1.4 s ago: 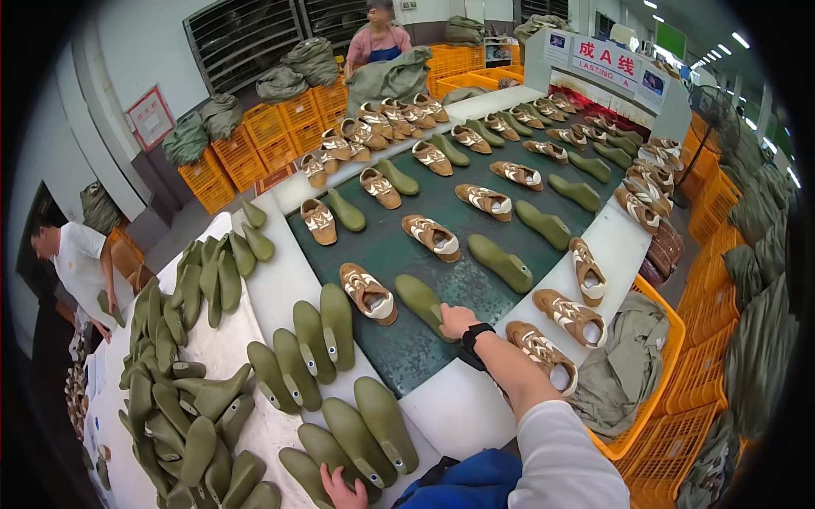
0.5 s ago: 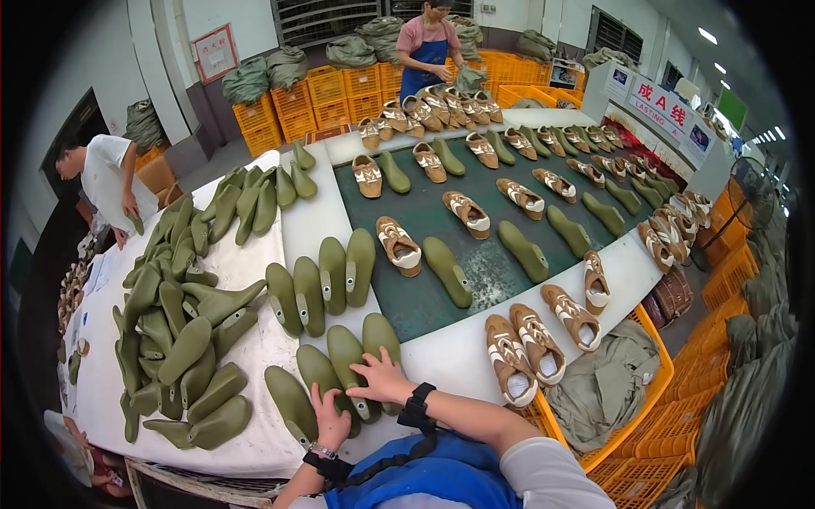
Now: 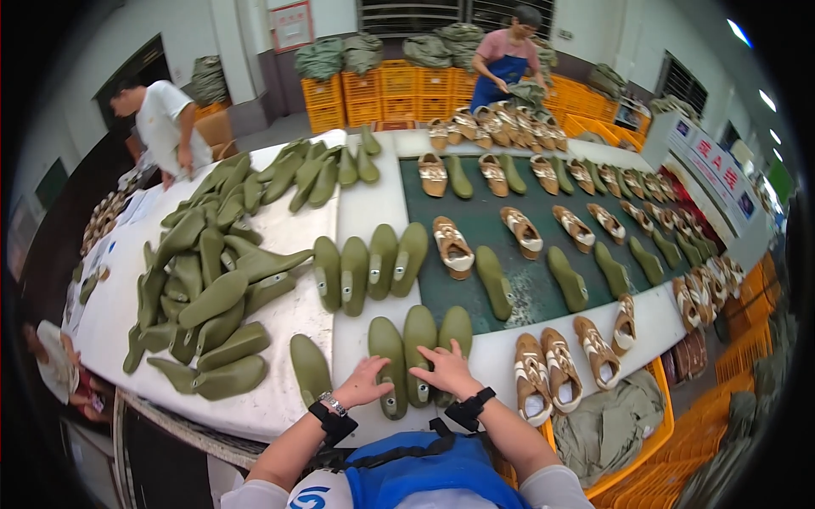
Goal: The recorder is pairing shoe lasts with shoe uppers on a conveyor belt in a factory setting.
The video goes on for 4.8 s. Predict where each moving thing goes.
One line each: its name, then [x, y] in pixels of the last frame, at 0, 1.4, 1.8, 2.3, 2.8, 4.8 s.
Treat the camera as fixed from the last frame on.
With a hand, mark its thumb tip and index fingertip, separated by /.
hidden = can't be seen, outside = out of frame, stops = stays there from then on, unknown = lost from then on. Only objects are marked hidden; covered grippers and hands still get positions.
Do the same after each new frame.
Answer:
green shoe last: [232, 378] [327, 373] stops
green shoe last: [234, 346] [234, 346] [232, 353] [230, 351] [202, 273] [202, 273]
green shoe last: [213, 299] [213, 299] [213, 299] [213, 299] [260, 233] [277, 232]
left hand: [388, 387]/[386, 360] [326, 383]/[310, 388] [260, 353]/[252, 336] [269, 357]/[273, 334] [259, 243]/[242, 220] [283, 286]/[283, 280]

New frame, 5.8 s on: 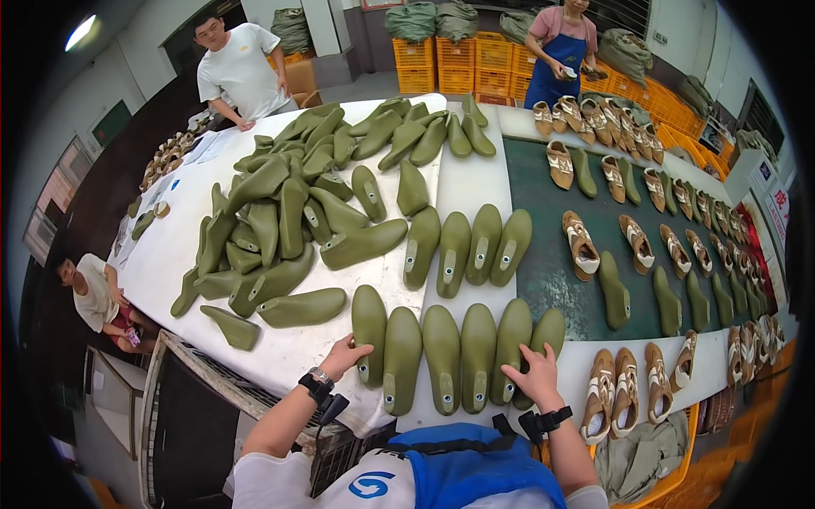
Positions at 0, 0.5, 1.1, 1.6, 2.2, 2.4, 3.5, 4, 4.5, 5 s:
green shoe last: [303, 307] [307, 308] [340, 322] stops
green shoe last: [362, 244] [362, 244] [365, 242] [398, 236] stops
brown and white shoe upper: hidden hidden hidden hidden [457, 182] [457, 182] [457, 182] [455, 178] [459, 286] [519, 338]
left hand: [367, 344]/[369, 338] [289, 321]/[279, 305] [329, 265]/[318, 256] [397, 259]/[381, 260] [416, 365]/[414, 336] [421, 384]/[415, 357] [409, 397]/[407, 371] [393, 388]/[387, 369] [402, 301]/[360, 250] [445, 321]/[456, 311]
right hand: [504, 370]/[522, 348] [504, 370]/[523, 349] [508, 372]/[526, 351] [508, 372]/[527, 352] [514, 337]/[521, 316] [483, 242]/[481, 227] [467, 219]/[467, 207] [453, 204]/[459, 194] [532, 261]/[513, 265] [586, 334]/[569, 324]

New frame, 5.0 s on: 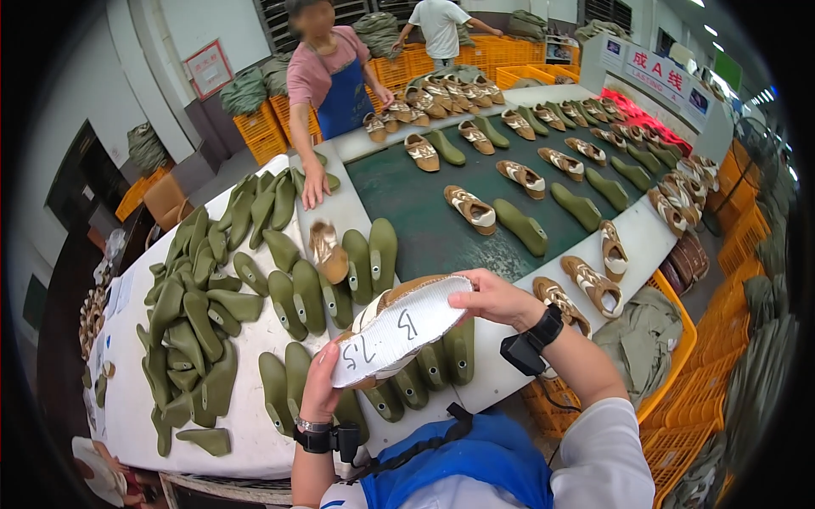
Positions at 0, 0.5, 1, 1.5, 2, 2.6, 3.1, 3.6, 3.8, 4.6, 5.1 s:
green shoe last: [460, 350] [460, 350] [460, 350] [460, 350] [460, 350] [460, 350] [460, 350] [460, 350] [460, 350] [456, 254] [465, 246]
brown and white shoe upper: [399, 330] [394, 303] [382, 288] [376, 230] [354, 171] stops
brown and white shoe upper: [329, 251] [329, 251] [329, 251] [329, 251] [322, 249] [307, 325] [356, 308] [391, 329] [390, 326] [333, 320] [349, 305]
left hand: [333, 348]/[345, 335] [396, 370]/[368, 337] [414, 345]/[399, 313] [349, 382]/[343, 370] [352, 374]/[345, 364] [358, 353]/[308, 319] [331, 318]/[330, 302] [332, 314]/[346, 304] [386, 350]/[392, 332] [343, 364]/[337, 343] [354, 359]/[347, 340]
right hand: [450, 293]/[435, 293] [449, 299]/[446, 284] [404, 329]/[402, 300] [376, 220]/[372, 223] [325, 248]/[321, 233] [350, 302]/[348, 315] [422, 359]/[413, 347] [455, 329]/[431, 329] [412, 380]/[409, 370] [467, 274]/[461, 272] [480, 266]/[472, 266]

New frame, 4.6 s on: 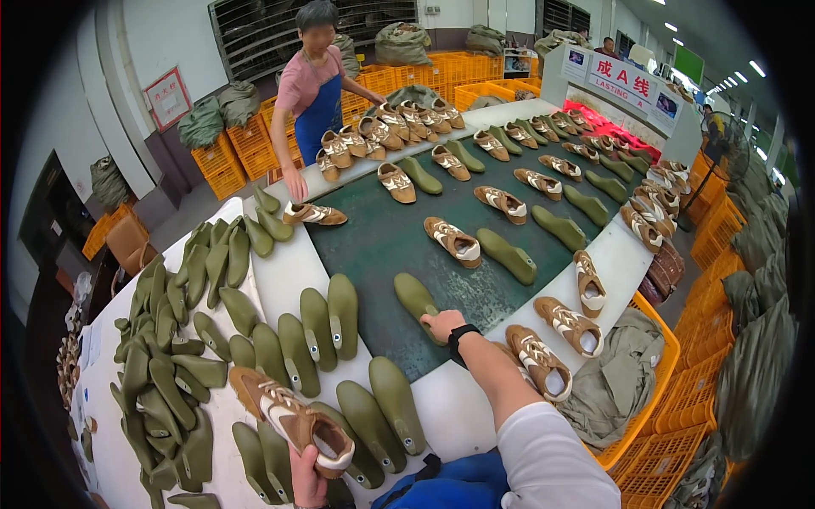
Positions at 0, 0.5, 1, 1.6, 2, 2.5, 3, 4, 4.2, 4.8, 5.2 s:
green shoe last: [419, 304] [428, 293] [457, 294] stops
green shoe last: [396, 403] [396, 403] [396, 403] [396, 403] [396, 403] [395, 398] [404, 399] [388, 337] [405, 335] stops
brown and white shoe upper: [293, 419] [305, 407] [306, 412] [384, 281] [393, 249] [413, 258] stops
left hand: [312, 447]/[303, 420] [322, 445]/[313, 417] [315, 432]/[312, 412] [372, 426]/[365, 404] [354, 441]/[349, 426] [379, 453]/[366, 429] [395, 460]/[372, 428] stops
right hand: [433, 324]/[426, 321] [446, 313]/[437, 313] [424, 323]/[417, 317] [396, 314]/[396, 308] [406, 285]/[395, 267] [397, 428]/[384, 407] [426, 430]/[408, 415] [406, 360]/[393, 334] [438, 489]/[403, 481] unknown

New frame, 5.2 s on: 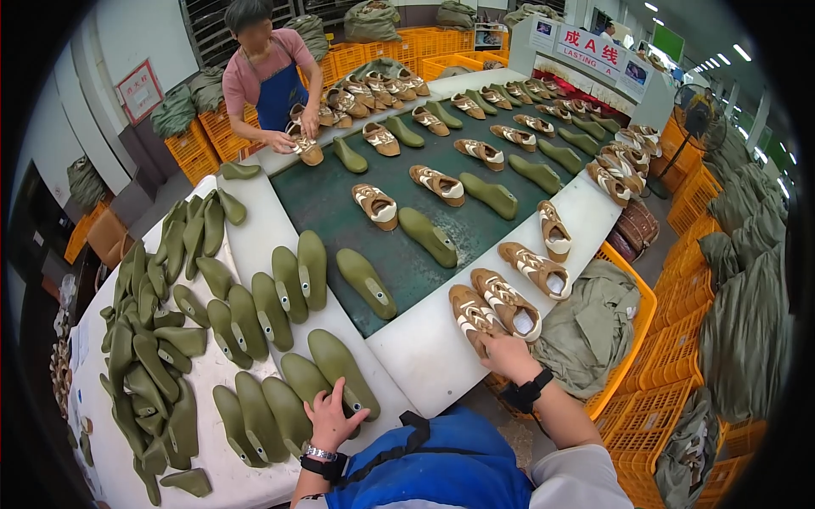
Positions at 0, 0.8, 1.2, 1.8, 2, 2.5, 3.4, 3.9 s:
brown and white shoe upper: [479, 323] [403, 334] [360, 335] [362, 337] [359, 338] [363, 349] [368, 366] [361, 339]
left hand: [368, 415]/[340, 380] [363, 394]/[339, 360] [355, 371]/[333, 342] [341, 363]/[337, 349] [336, 366]/[332, 351] [347, 368]/[358, 358] [368, 373]/[362, 359] [359, 386]/[358, 370]
right hand: [482, 355]/[480, 337] [437, 372]/[431, 365] [379, 397]/[370, 377] [382, 349]/[371, 334] [382, 348]/[373, 330] [381, 355]/[375, 337] [393, 366]/[376, 367] [372, 379]/[361, 378]

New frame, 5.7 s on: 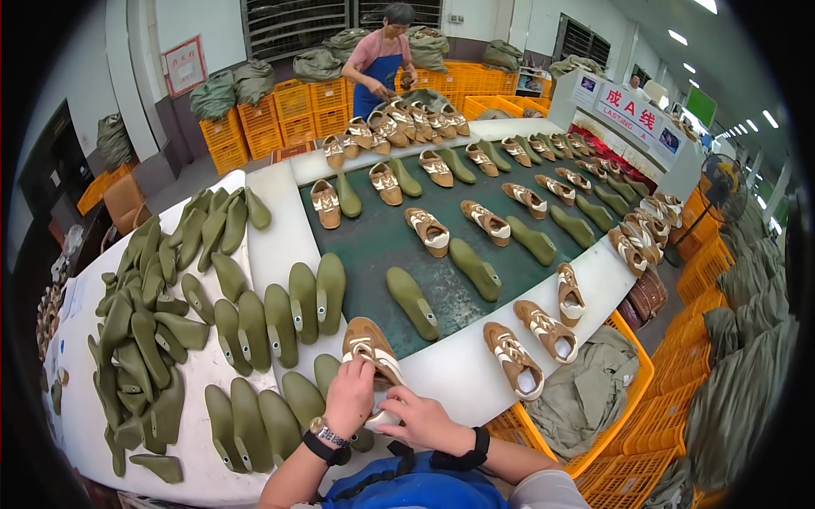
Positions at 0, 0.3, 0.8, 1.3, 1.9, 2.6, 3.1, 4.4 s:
green shoe last: [330, 378] [330, 378] [330, 378] [330, 378] [330, 378] [322, 411] [364, 395] [387, 382]
green shoe last: [304, 401] [304, 401] [304, 401] [304, 401] [304, 401] [304, 401] [348, 400] [378, 384]
green shoe last: [280, 428] [280, 428] [280, 428] [280, 428] [280, 428] [280, 428] [338, 428] [361, 409]
green shoe last: [250, 424] [250, 424] [250, 424] [250, 424] [250, 424] [254, 424] [301, 406] [312, 401]
green shoe last: [224, 429] [224, 429] [224, 429] [224, 429] [224, 429] [225, 425] [278, 413] [295, 418]
green shoe last: [166, 410] [166, 410] [166, 410] [166, 410] [166, 410] [166, 410] [166, 410] [241, 427]
brown and white shoe upper: [373, 365] [388, 320] [359, 262] stops
left hand: [366, 384]/[369, 369] [360, 391]/[353, 368] [346, 431]/[334, 412] [345, 433]/[332, 414] [355, 440]/[333, 420] [240, 440]/[221, 428] [299, 438]/[274, 421] [264, 436]/[254, 441]
right hand: [382, 429]/[383, 407] [392, 355]/[396, 339] [369, 293]/[367, 282] [433, 320]/[435, 299] [355, 330]/[353, 315] [344, 422]/[329, 398] [384, 402]/[360, 389] [410, 390]/[396, 378]

